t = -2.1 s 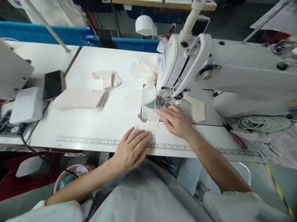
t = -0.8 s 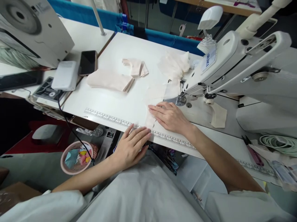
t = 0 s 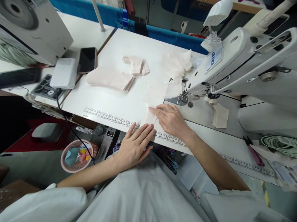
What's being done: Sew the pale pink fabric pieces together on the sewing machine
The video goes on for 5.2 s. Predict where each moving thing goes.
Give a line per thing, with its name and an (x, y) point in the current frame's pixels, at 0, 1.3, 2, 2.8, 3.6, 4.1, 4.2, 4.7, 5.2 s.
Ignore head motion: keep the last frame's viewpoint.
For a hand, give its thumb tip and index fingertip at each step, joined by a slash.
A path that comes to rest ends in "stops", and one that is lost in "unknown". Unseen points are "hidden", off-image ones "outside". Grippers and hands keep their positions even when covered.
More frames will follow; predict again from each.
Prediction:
small sheer pale pink fabric piece: (151, 116) (154, 108) (172, 104) (172, 107) stops
long sheer pale pink fabric piece: hidden hidden hidden hidden (121, 101) (138, 113) stops
left hand: (152, 145)/(157, 131) (152, 129)/(161, 116) (179, 124)/(179, 111) (133, 84)/(135, 87) (132, 92)/(130, 96) (150, 133)/(154, 117) (151, 137)/(155, 121) (147, 140)/(152, 124) (141, 139)/(149, 124)
right hand: (160, 117)/(149, 109) (187, 116)/(178, 112) (196, 117)/(187, 113) (194, 117)/(186, 112) (194, 115)/(187, 109) (195, 116)/(187, 110) (193, 117)/(185, 111) (182, 121)/(172, 114) (167, 109)/(154, 102)

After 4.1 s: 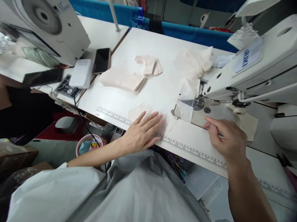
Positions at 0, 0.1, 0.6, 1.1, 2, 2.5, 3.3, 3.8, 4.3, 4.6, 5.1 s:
long sheer pale pink fabric piece: (146, 116) (145, 115) (143, 115) (144, 117) (145, 119) (133, 117) (132, 116) (132, 116) (133, 117) (135, 116) (132, 118)
left hand: (158, 138)/(163, 121) (158, 143)/(164, 126) (154, 145)/(160, 128) (148, 144)/(157, 129) (157, 150)/(165, 135) (134, 136)/(135, 121) (134, 137)/(135, 122) (135, 137)/(135, 121) (129, 135)/(130, 121) (130, 135)/(130, 119) (129, 137)/(130, 122)
right hand: (211, 125)/(202, 117) (209, 125)/(200, 117) (195, 129)/(184, 121) (178, 114)/(164, 106) (183, 131)/(169, 118) (140, 120)/(133, 112) (141, 118)/(132, 108) (140, 118)/(130, 107) (145, 115)/(135, 107) (146, 115)/(139, 104) (143, 118)/(132, 108)

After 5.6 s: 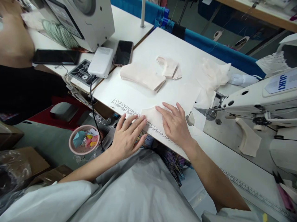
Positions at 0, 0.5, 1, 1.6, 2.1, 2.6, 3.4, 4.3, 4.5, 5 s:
long sheer pale pink fabric piece: (152, 117) (154, 117) (159, 119) (158, 116) (155, 118) (160, 118) (157, 117) (164, 121) (164, 125) (174, 138)
left hand: (145, 134)/(149, 120) (149, 131)/(152, 116) (152, 137)/(156, 124) (160, 141)/(164, 124) (153, 136)/(155, 120) (160, 148)/(164, 131) (154, 133)/(159, 118) (167, 145)/(177, 138) (165, 144)/(173, 144) (172, 130)/(168, 129)
right hand: (164, 118)/(156, 107) (162, 117)/(155, 106) (175, 114)/(166, 103) (167, 119)/(157, 108) (158, 120)/(153, 111) (170, 116)/(163, 108) (165, 116)/(158, 105) (219, 133)/(212, 126) (217, 135)/(213, 129) (183, 142)/(173, 141)

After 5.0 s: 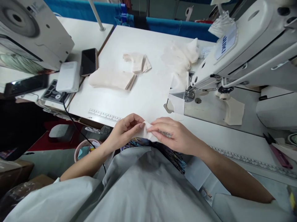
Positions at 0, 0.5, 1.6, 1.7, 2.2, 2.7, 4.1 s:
long sheer pale pink fabric piece: (148, 131) (136, 117) (131, 114) (132, 114) (129, 114) (137, 112) (169, 106)
left hand: (144, 124)/(143, 124) (129, 108)/(129, 106) (122, 133)/(124, 120) (119, 133)/(123, 124) (108, 120)/(111, 108) (147, 108)/(144, 103) (178, 97)/(177, 100)
right hand: (154, 133)/(146, 134) (156, 111)/(152, 112) (153, 120)/(145, 111) (157, 117)/(148, 109) (156, 119)/(144, 109) (172, 111)/(160, 106) (184, 115)/(176, 116)

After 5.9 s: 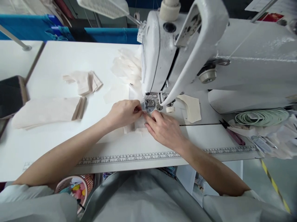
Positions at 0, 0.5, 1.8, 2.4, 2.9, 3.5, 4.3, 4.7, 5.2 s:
long sheer pale pink fabric piece: (131, 125) (132, 123) (122, 119) (121, 117) (122, 116) (121, 115) (121, 117) stops
small sheer pale pink fabric piece: hidden hidden hidden hidden hidden hidden (198, 111) (207, 103) (256, 160)
left hand: (141, 111)/(138, 112) (128, 125)/(129, 122) (141, 132)/(142, 133) (143, 133)/(144, 129) (137, 126)/(139, 118) (139, 134)/(146, 124) (190, 119)/(194, 113) (192, 112)/(191, 113) (205, 117)/(208, 115)
right hand: (148, 123)/(145, 114) (152, 122)/(144, 115) (154, 121)/(145, 113) (154, 121)/(145, 113) (155, 122)/(146, 113) (177, 114)/(170, 110) (204, 111)/(198, 114) (219, 103)/(209, 101) (273, 161)/(283, 166)

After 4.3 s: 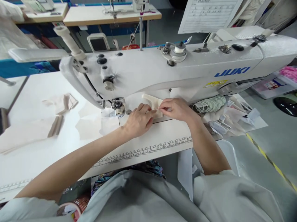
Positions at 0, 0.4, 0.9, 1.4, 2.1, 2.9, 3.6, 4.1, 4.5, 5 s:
small sheer pale pink fabric piece: (158, 110) (159, 102) (163, 134) (111, 152) (102, 138) (107, 128) (109, 127) (109, 128) stops
left hand: (151, 117)/(155, 112) (153, 111)/(155, 113) (155, 113)/(162, 111) (107, 147)/(111, 147) (102, 141)/(99, 144) (112, 118)/(112, 120) (111, 116)/(109, 119) (112, 116)/(111, 119) stops
right hand: (161, 109)/(159, 112) (167, 100)/(162, 100) (176, 133)/(167, 133) (125, 153)/(112, 159) (107, 153)/(102, 154) (109, 136)/(108, 137) (112, 134)/(112, 137) (112, 135)/(112, 138) (114, 134)/(113, 139) (118, 129)/(117, 121)

